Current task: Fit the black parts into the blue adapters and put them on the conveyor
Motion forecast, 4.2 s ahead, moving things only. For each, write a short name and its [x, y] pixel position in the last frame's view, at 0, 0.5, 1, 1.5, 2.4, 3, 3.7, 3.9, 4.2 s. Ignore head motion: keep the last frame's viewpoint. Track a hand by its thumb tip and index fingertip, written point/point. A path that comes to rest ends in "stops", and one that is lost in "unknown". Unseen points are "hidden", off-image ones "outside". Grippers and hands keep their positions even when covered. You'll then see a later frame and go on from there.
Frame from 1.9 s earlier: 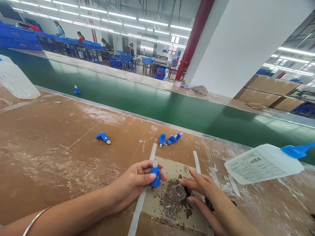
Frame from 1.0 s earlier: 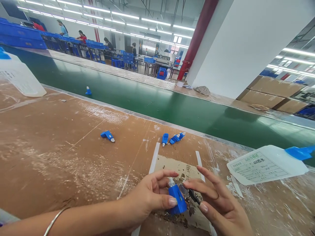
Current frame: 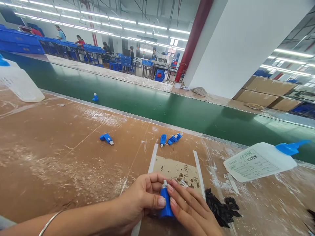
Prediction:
blue adapter: [165, 201] [143, 154] [135, 147] stops
blue adapter: [106, 138] [106, 138] [108, 136] [131, 147] [140, 151] [146, 177] [151, 179] [146, 178] [142, 177]
small black part: hidden hidden [208, 192] [209, 186] [205, 182] [189, 189] [193, 186] [195, 187] [198, 183]
left hand: [173, 206]/[174, 185] [145, 158]/[148, 154] [112, 137]/[109, 135] [131, 145]/[137, 140] [139, 148]/[143, 139] [148, 179]/[154, 181] [148, 179]/[156, 176] [137, 181]/[150, 187] [141, 178]/[140, 180]
right hand: [180, 228]/[172, 203] [210, 182]/[208, 183] [204, 188]/[203, 192] [211, 188]/[202, 181] [212, 183]/[200, 173] [195, 190]/[184, 180] [195, 190]/[188, 176] [197, 188]/[191, 172] [201, 184]/[194, 168]

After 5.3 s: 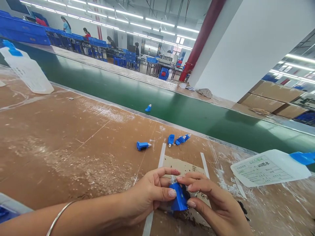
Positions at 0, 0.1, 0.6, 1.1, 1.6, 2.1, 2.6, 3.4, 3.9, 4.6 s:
blue adapter: [178, 196] [178, 196] [162, 176] [180, 200] [173, 204] [175, 195] [161, 160] [156, 153] [167, 180] [136, 137]
blue adapter: [148, 109] [148, 109] [148, 109] [148, 109] [148, 109] [148, 109] [148, 109] [170, 136] [173, 130] [173, 130]
small black part: [186, 192] [188, 191] [199, 190] [192, 193] [180, 197] [178, 190] [168, 171] [158, 151] hidden hidden
left hand: [181, 194]/[180, 174] [182, 198]/[179, 179] [150, 179]/[166, 183] [166, 188]/[179, 188] [166, 191]/[178, 188] [162, 185]/[179, 184] [153, 161]/[163, 159] [150, 154]/[157, 150] [157, 173]/[167, 171] [133, 137]/[136, 135]
right hand: [189, 196]/[187, 191] [190, 194]/[189, 191] [201, 193]/[200, 189] [194, 199]/[196, 197] [183, 206]/[189, 212] [195, 195]/[191, 180] [170, 114]/[170, 110] [164, 137]/[160, 134] [169, 177]/[162, 167] [260, 205]/[243, 195]

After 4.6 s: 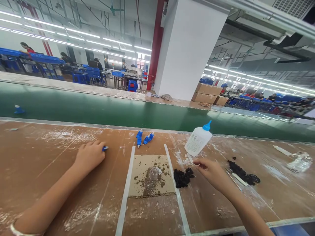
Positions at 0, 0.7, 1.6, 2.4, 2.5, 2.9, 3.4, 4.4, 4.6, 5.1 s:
blue adapter: [104, 149] [80, 148] stops
blue adapter: [139, 142] [139, 139] [137, 171] [139, 181] [141, 181] [137, 161] [140, 162] [152, 177] stops
small black part: hidden hidden [151, 163] [149, 178] [151, 179] [161, 170] [159, 171] [155, 171] [155, 172] hidden
left hand: [102, 151]/[106, 148] [144, 140]/[142, 138] [144, 155]/[143, 168] [152, 175]/[147, 184] [152, 174]/[148, 183] [139, 157]/[139, 152] [143, 160]/[141, 155] [151, 176]/[150, 165] [151, 176]/[150, 166] [150, 176]/[148, 166]
right hand: [197, 165]/[190, 164] [191, 170]/[189, 168] [158, 165]/[152, 166] [151, 185]/[147, 172] [154, 181]/[151, 169] [164, 172]/[158, 166] [162, 173]/[157, 168] [156, 171]/[161, 169] [156, 172]/[160, 169] [156, 178]/[147, 176]

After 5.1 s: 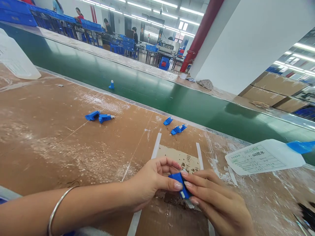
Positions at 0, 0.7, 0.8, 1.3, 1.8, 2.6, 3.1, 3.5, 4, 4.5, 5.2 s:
blue adapter: [180, 186] [131, 145] [126, 141] [103, 122] stops
blue adapter: [168, 121] [168, 121] [168, 121] [168, 119] [161, 122] [159, 135] stops
blue adapter: [111, 85] [111, 85] [111, 85] [111, 85] [111, 85] [139, 89] [156, 92] [197, 170] [186, 172] [188, 193] [185, 189]
small black part: hidden hidden hidden hidden hidden [221, 153] [199, 171] [192, 176] [190, 177] [195, 189] [189, 186]
left hand: [186, 191]/[179, 168] [134, 136]/[138, 135] [128, 129]/[131, 128] [169, 122]/[169, 117] [164, 126]/[164, 123] [140, 90]/[134, 85] [152, 97]/[151, 94] [180, 171]/[177, 164] [181, 170]/[177, 164] [189, 195]/[185, 171] [187, 189]/[183, 174]
right hand: [192, 193]/[183, 188] [228, 167]/[221, 164] [228, 177]/[222, 175] [225, 186]/[211, 180] [219, 178]/[212, 178] [227, 154]/[216, 146] [201, 175]/[195, 159] [194, 178]/[187, 163] [193, 177]/[185, 166] [198, 195]/[207, 189] [194, 202]/[192, 187]

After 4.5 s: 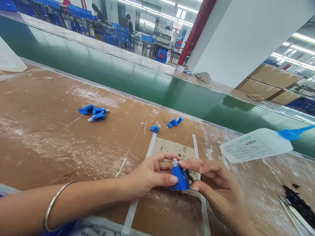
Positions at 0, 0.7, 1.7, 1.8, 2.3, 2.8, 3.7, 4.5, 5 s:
blue adapter: [156, 128] [156, 128] [156, 128] [156, 128] [156, 128] [156, 128] [157, 131] [163, 135] [180, 172]
blue adapter: [179, 177] [176, 174] [167, 153] [165, 155] [164, 164] [147, 130] [101, 122] stops
small black part: hidden hidden hidden hidden hidden [206, 159] [188, 166] [190, 165] [193, 170]
left hand: [183, 181]/[180, 161] [181, 176]/[178, 163] [174, 157]/[174, 155] [174, 163]/[174, 158] [176, 178]/[179, 158] [149, 132]/[150, 125] [157, 135]/[160, 128] [164, 139]/[164, 137] [186, 172]/[188, 171]
right hand: [191, 182]/[200, 175] [188, 187]/[186, 174] [217, 169]/[211, 165] [211, 172]/[204, 170] [205, 172]/[200, 176] [203, 160]/[198, 158] [195, 169]/[186, 154] [196, 169]/[191, 151] [199, 174]/[202, 169]

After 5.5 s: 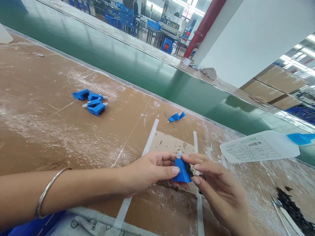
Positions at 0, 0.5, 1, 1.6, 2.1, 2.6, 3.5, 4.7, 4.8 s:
blue adapter: [181, 169] [174, 163] [158, 142] [129, 120] [113, 109] stops
blue adapter: [174, 117] [174, 117] [174, 117] [174, 117] [174, 114] [168, 135] [175, 141] [186, 165] [179, 160]
small black part: [188, 169] [178, 165] hidden hidden hidden hidden hidden hidden hidden
small black part: hidden hidden hidden [210, 178] [210, 141] [191, 161] [196, 161] [192, 164] [180, 158]
left hand: [188, 170]/[189, 169] [176, 162]/[180, 164] [172, 141]/[164, 148] [124, 105]/[123, 99] [178, 116]/[176, 117] [173, 132]/[170, 129] [183, 141]/[177, 135] [191, 161]/[187, 151] [184, 153]/[185, 148]
right hand: [193, 176]/[193, 170] [211, 172]/[212, 159] [209, 183]/[201, 176] [216, 176]/[210, 171] [212, 142]/[203, 134] [193, 166]/[188, 152] [197, 164]/[200, 148] [210, 177]/[214, 150] [233, 169]/[235, 147]

